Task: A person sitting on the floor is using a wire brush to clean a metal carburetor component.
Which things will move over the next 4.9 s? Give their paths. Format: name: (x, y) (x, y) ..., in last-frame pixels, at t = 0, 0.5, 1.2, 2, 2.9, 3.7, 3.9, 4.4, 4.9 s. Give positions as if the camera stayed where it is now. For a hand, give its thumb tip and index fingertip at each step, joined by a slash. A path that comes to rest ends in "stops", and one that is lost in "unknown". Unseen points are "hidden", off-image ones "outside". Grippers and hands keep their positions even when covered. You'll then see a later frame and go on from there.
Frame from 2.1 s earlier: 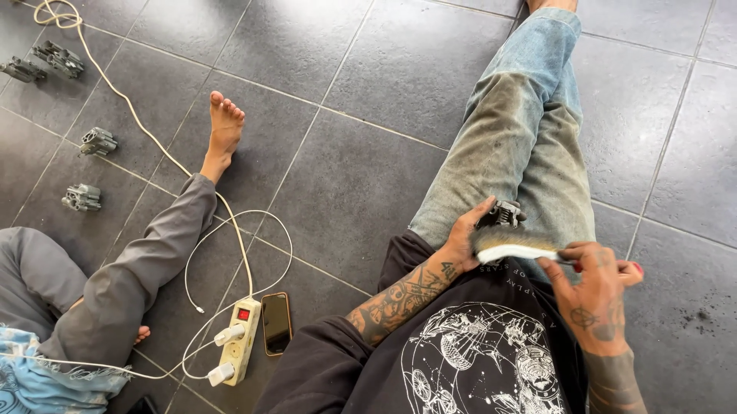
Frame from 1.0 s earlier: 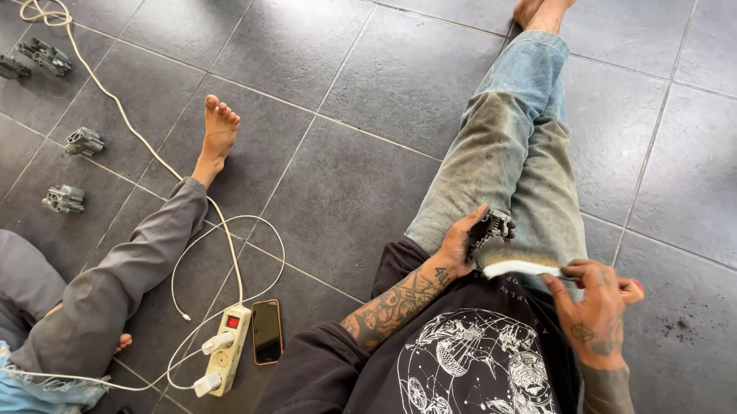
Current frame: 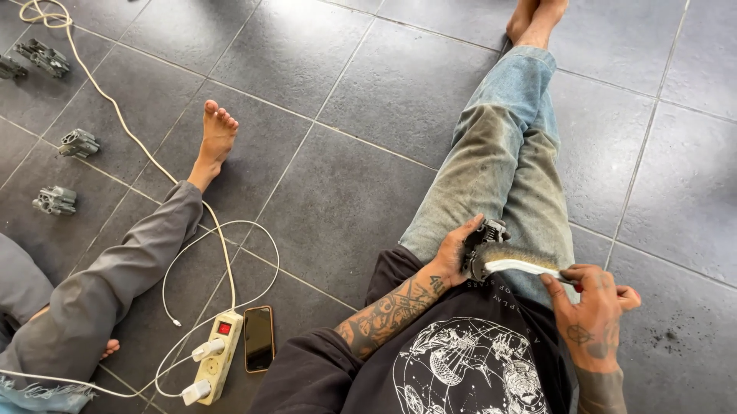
right hand: (538, 285)/(555, 282) (540, 287)/(557, 282) (535, 289)/(552, 285) (540, 287)/(556, 284) (543, 285)/(563, 283) (555, 280)/(574, 282) (551, 283)/(571, 285) (555, 280)/(574, 283) (555, 280)/(575, 281)

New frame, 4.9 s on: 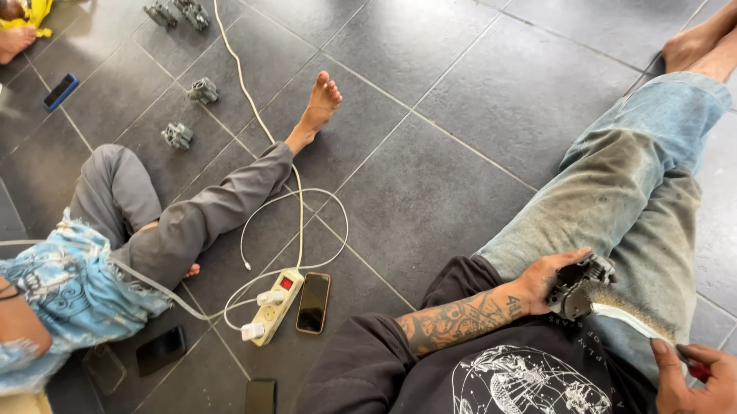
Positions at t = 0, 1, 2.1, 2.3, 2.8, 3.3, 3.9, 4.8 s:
wire brush with red handle: (656, 335) (656, 337) (628, 343) (634, 341) (631, 344) (632, 343) (653, 335) (637, 327)
metal carburetor component: (578, 286) (576, 283) (573, 280) (574, 277) (573, 278) (572, 276) (572, 278) (567, 274)
left hand: (589, 251)/(607, 269) (585, 246)/(607, 266) (581, 244)/(605, 263) (581, 245)/(604, 262) (581, 245)/(603, 261) (579, 242)/(600, 260) (577, 243)/(601, 263) (566, 240)/(592, 256)
right hand: (649, 339)/(676, 347) (646, 342)/(674, 352) (629, 346)/(653, 349) (633, 347)/(654, 348) (628, 348)/(647, 351) (630, 347)/(648, 355) (635, 342)/(656, 348) (614, 329)/(647, 336)

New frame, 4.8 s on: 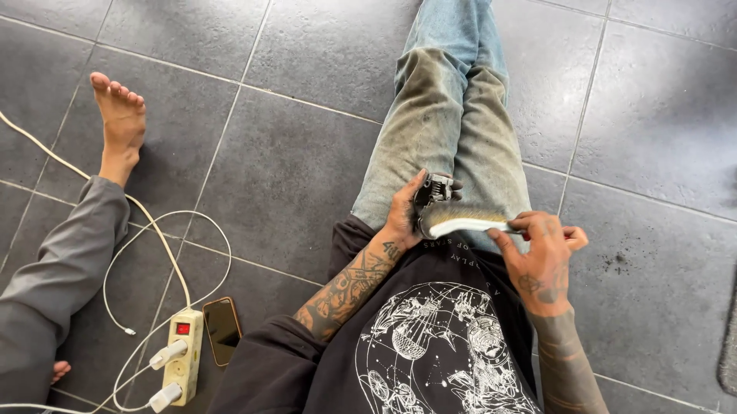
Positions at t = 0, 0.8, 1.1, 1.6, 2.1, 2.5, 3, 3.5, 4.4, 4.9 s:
wire brush with red handle: (497, 225) (484, 236) (478, 241) (460, 224) (485, 242) (473, 236) (500, 253) (495, 244) (512, 242) (516, 241)
metal carburetor component: (434, 201) (438, 206) (435, 205) (431, 202) (427, 197) (420, 196) (424, 193) (425, 191) (424, 195) (427, 198)
left hand: (422, 170)/(448, 176) (433, 175)/(459, 181) (429, 172)/(456, 181) (416, 168)/(441, 170) (410, 168)/(433, 165) (413, 167)/(437, 164) (408, 163)/(435, 165) (405, 163)/(431, 162) (405, 165)/(430, 164) (410, 167)/(434, 167)
right hand: (482, 236)/(507, 230) (475, 239)/(500, 231) (474, 246)/(496, 238) (476, 231)/(475, 232) (503, 248)/(506, 254) (492, 246)/(495, 252) (517, 260)/(529, 276) (514, 255)/(527, 255) (527, 244)/(551, 262) (532, 248)/(570, 259)

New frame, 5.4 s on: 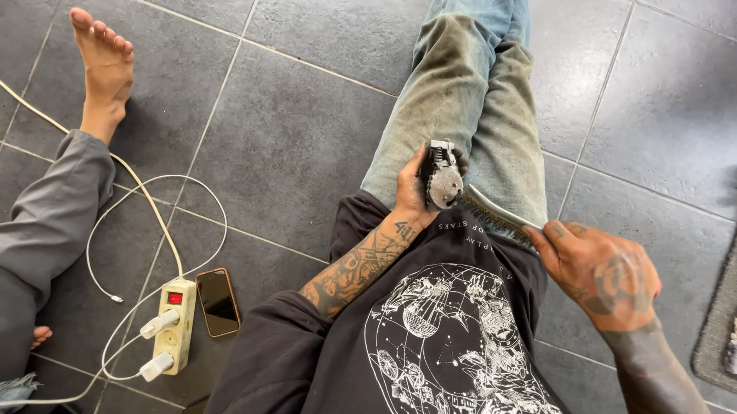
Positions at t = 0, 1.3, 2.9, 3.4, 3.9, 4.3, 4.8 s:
wire brush with red handle: (521, 224) (512, 218) hidden hidden (537, 206) (670, 225) (593, 179)
metal carburetor component: (442, 176) (446, 170) (460, 173) (460, 170) (456, 152) (425, 137) (460, 165)
left hand: (426, 141)/(455, 148) (427, 138)/(459, 143) (439, 140)/(471, 145) (434, 141)/(465, 143) (436, 103)/(447, 101) (387, 99)/(431, 82) (432, 127)/(457, 112)
right hand: (529, 237)/(556, 245) (527, 233)/(538, 232) unknown

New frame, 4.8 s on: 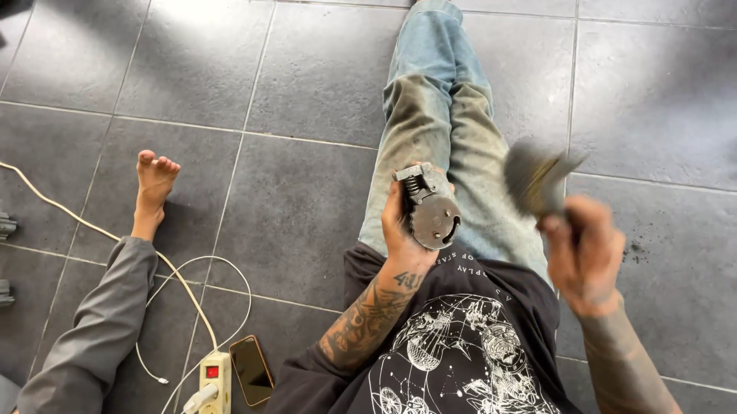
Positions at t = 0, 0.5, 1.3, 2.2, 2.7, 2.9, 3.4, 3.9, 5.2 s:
wire brush with red handle: (548, 198) (522, 221) (520, 266) (574, 244) (604, 243) (517, 286) (541, 268) (561, 254) (549, 254)
metal carburetor component: (430, 208) (438, 220) (418, 207) (474, 233) (487, 249) (480, 240) (499, 238) (503, 236) (496, 233)
left hand: (396, 182)/(416, 164) (420, 187)/(428, 176) (384, 180)/(391, 175) (456, 194)/(482, 213) (470, 215)/(500, 224) (465, 204)/(506, 217) (485, 208)/(502, 220) (499, 204)/(509, 218) (492, 199)/(499, 213)
right hand: (555, 219)/(563, 205) (531, 250)/(539, 226) (526, 290)/(534, 270) (582, 261)/(587, 244) (591, 248)/(611, 239) (519, 301)/(523, 282) (535, 278)/(545, 264) (557, 264)/(566, 250) (552, 269)/(556, 255)

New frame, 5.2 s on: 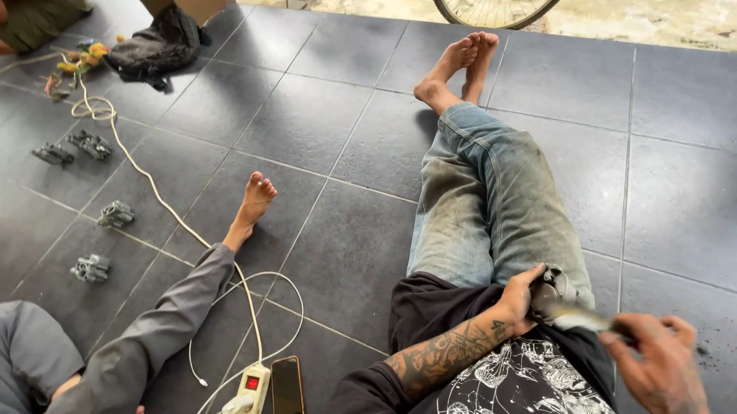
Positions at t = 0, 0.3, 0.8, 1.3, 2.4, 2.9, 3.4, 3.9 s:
wire brush with red handle: (601, 324) (659, 319) (608, 315) (583, 310) (573, 305) (579, 297) (595, 294) (601, 294)
metal carburetor component: (548, 294) (544, 295) (544, 293) (539, 293) (534, 291) (535, 289) (546, 291) (548, 290)
left hand: (546, 263)/(552, 276) (541, 265)/(560, 278) (541, 261)/(555, 275) (539, 259)/(555, 273) (528, 260)/(553, 273) (527, 260)/(554, 271) (538, 261)/(556, 277) (538, 260)/(556, 278)
right hand: (605, 338)/(608, 328) (665, 329)/(670, 324) (622, 329)/(622, 326) (604, 325)/(602, 322) (587, 317)/(579, 319) (594, 306)/(591, 305) (614, 305)/(615, 307) (615, 298)/(617, 301)

